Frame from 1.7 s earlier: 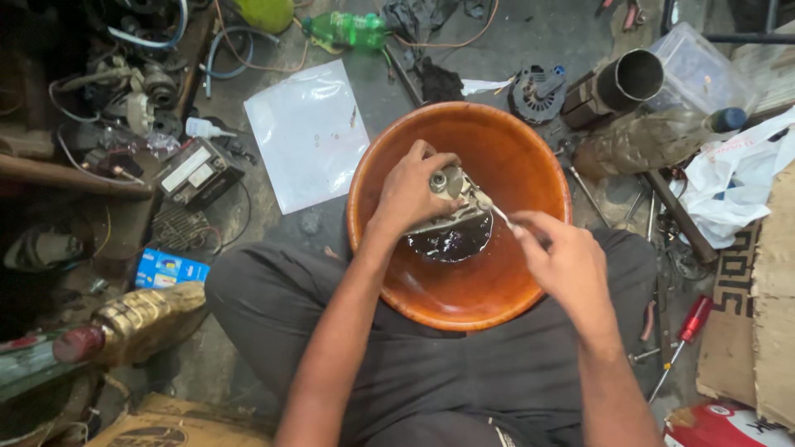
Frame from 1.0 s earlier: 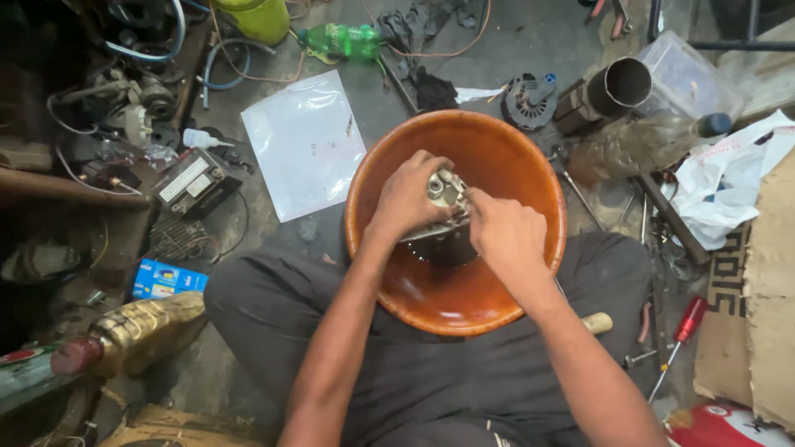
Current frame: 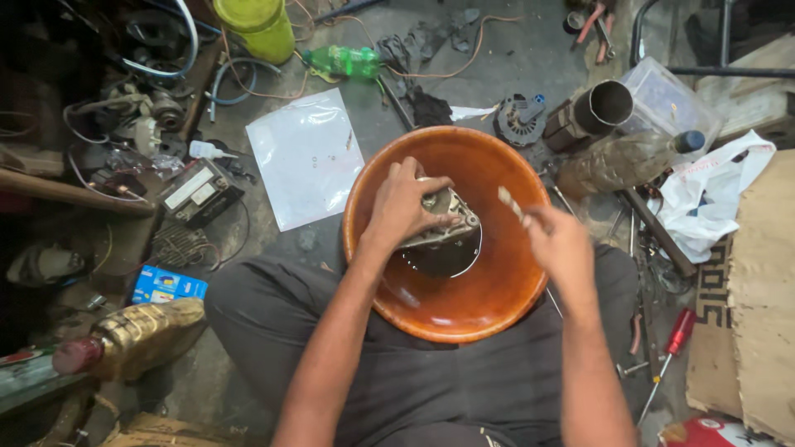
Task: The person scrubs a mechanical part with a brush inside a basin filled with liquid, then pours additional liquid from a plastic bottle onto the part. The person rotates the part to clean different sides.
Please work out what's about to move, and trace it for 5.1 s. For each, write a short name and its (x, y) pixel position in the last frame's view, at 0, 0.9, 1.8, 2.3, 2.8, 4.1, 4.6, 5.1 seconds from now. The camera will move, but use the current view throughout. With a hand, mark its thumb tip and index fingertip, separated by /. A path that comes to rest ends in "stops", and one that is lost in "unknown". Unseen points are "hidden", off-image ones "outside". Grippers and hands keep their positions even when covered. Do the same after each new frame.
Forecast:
metal alternator housing with pulley: (442, 214) (435, 211) (438, 214) (438, 212) (431, 210) (431, 212) (432, 216) (424, 210)
toothbrush: (515, 209) (455, 203) (469, 226) (470, 274) (449, 198) (454, 205) (468, 274) (437, 225)
left hand: (452, 225)/(449, 184) (442, 221)/(435, 164) (431, 232)/(440, 172) (439, 227)/(432, 176) (445, 221)/(425, 156) (433, 229)/(435, 165) (422, 227)/(428, 176) (419, 224)/(413, 176)
right hand: (529, 220)/(527, 209) (461, 214)/(459, 203) (475, 229)/(475, 217) (473, 271)/(476, 265) (458, 211)/(456, 201) (466, 215)/(464, 199) (467, 274)/(467, 267) (441, 236)/(437, 221)

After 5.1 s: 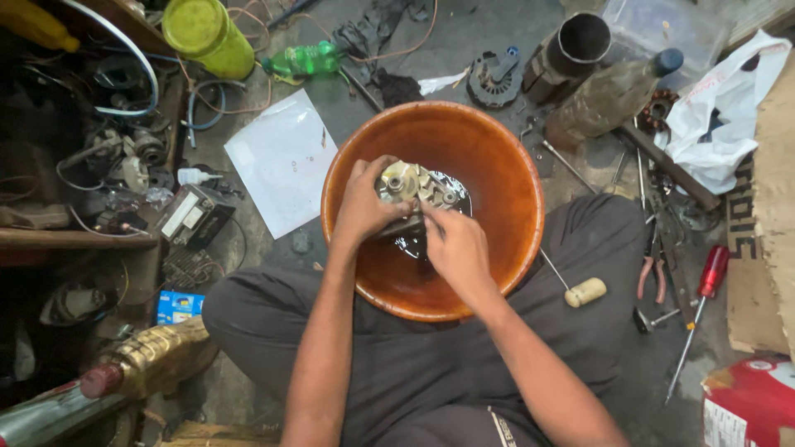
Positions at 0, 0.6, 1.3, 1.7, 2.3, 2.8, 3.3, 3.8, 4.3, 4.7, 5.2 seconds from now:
toothbrush: (422, 205) (425, 213) (421, 215) (416, 214) (467, 210) (460, 245) (415, 208) (414, 198) (417, 221) (419, 203) (427, 210)
left hand: (409, 207)/(394, 160) (406, 209)/(395, 157) (419, 195)/(396, 158) (409, 176)/(386, 160) (400, 166)/(392, 157) (397, 171)/(393, 165) (395, 172)/(390, 167) (392, 169)/(387, 164) (386, 173)/(380, 171) (374, 176)/(372, 175) (375, 184)/(377, 167)
right hand: (428, 215)/(422, 201) (430, 224)/(425, 210) (427, 233)/(422, 218) (421, 232)/(417, 216) (481, 228)/(486, 225) (468, 254)/(472, 247) (416, 232)/(414, 220) (414, 223)/(415, 211) (417, 237)/(418, 216) (421, 231)/(422, 213) (430, 221)/(429, 212)

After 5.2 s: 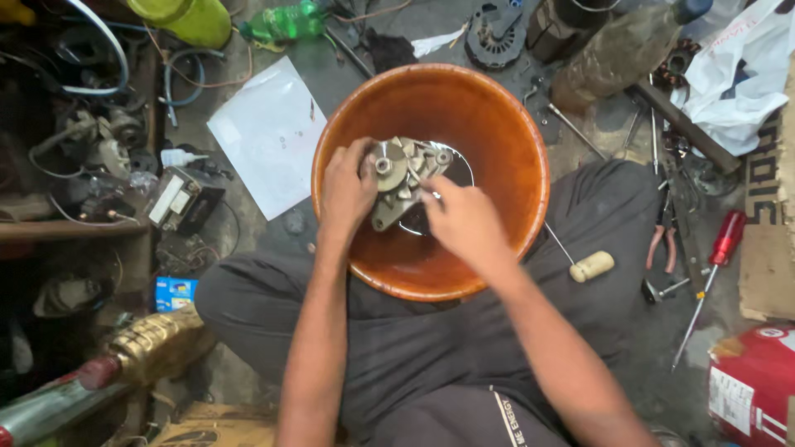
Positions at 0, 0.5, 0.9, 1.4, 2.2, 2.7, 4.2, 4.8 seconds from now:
metal alternator housing with pulley: (401, 176) (405, 179) (406, 177) (405, 175) (409, 177) (407, 169) (417, 150) (416, 169)
toothbrush: (425, 185) (457, 210) (414, 194) (405, 181) (410, 195) (414, 174) hidden (426, 174)
left hand: (370, 159)/(371, 140) (392, 158)/(374, 143) (390, 156)/(381, 139) (388, 157)/(378, 144) (391, 157)/(377, 143) (397, 152)/(373, 147) (412, 132)/(397, 120) (416, 140)/(404, 129)
right hand: (428, 197)/(428, 187) (461, 223)/(462, 221) (422, 207)/(419, 191) (410, 220)/(411, 193) (414, 225)/(414, 196) (415, 204)/(414, 187) (432, 127)/(431, 119) (422, 166)/(414, 154)

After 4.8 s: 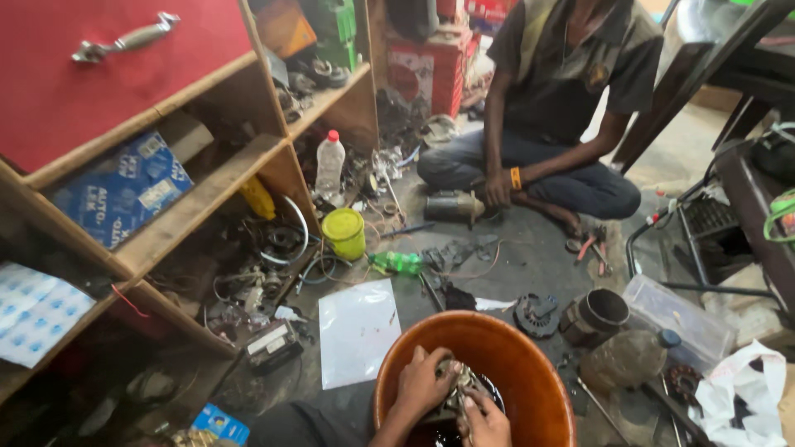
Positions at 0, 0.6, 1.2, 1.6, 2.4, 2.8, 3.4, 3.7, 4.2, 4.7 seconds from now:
toothbrush: (462, 400) (458, 411) hidden hidden (464, 410) (464, 410) (520, 437) (495, 433) (458, 408) (442, 409)
left hand: (461, 365)/(452, 354) (463, 366)/(455, 354) (462, 355)/(448, 345) (455, 351)/(438, 352) (439, 351)/(435, 354) (462, 372)/(447, 350) (462, 370)/(439, 350) (452, 360)/(436, 350) (446, 358)/(438, 352) (442, 355)/(433, 351)

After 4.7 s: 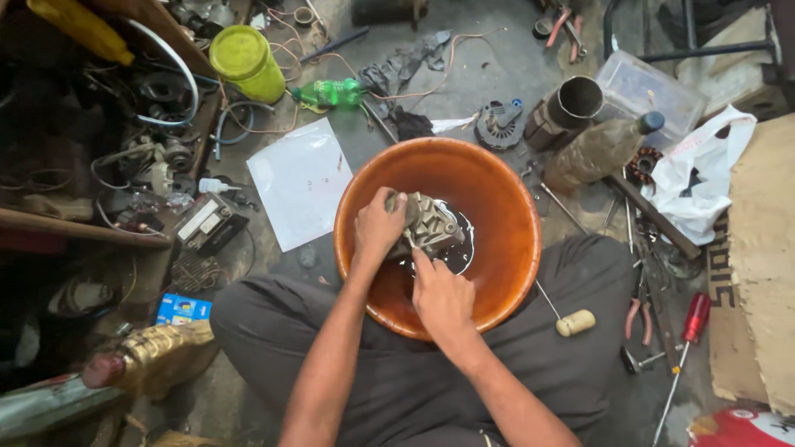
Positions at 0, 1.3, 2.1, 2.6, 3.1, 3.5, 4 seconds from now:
toothbrush: (411, 242) (461, 261) (478, 250) (428, 241) (423, 229) (422, 244) (434, 276)
left hand: (404, 192)/(395, 189) (416, 215)/(400, 197) (424, 204)/(398, 195) (411, 202)/(392, 203) (407, 201)/(390, 206) (402, 201)/(387, 212) (390, 204)/(380, 218)
right hand: (421, 269)/(419, 249) (474, 269)/(476, 276) (488, 248)/(488, 239) (438, 267)/(433, 243) (427, 276)/(425, 245) (428, 288)/(429, 251) (453, 307)/(444, 281)

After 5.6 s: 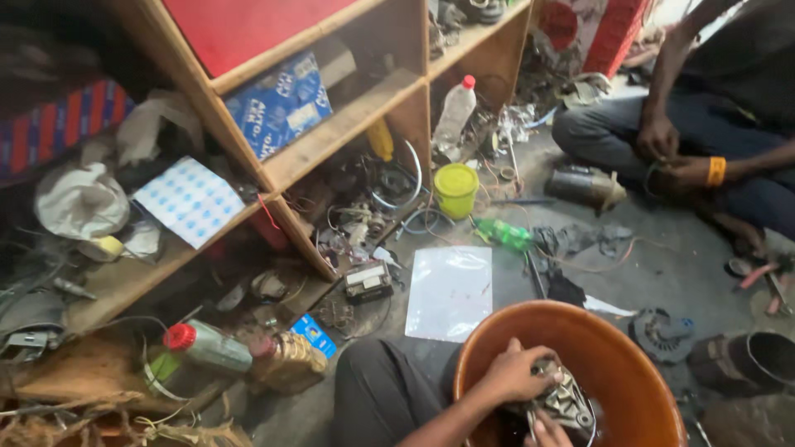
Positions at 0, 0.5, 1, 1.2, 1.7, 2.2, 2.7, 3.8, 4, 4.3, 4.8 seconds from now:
metal alternator housing with pulley: (556, 395) (553, 373) (553, 375) (550, 390) (530, 397) (530, 395) (534, 395) (537, 399) stops
toothbrush: (532, 422) hidden hidden hidden outside (571, 446) (534, 413) (543, 395) (536, 415) (539, 412) (540, 433)
left hand: (563, 379)/(558, 357) (564, 367)/(549, 345) (560, 365)/(546, 344) (552, 372)/(541, 346) (532, 356)/(514, 351) (521, 349)/(519, 344) (538, 365)/(526, 350) (538, 371)/(529, 341) (544, 385)/(534, 357) stops

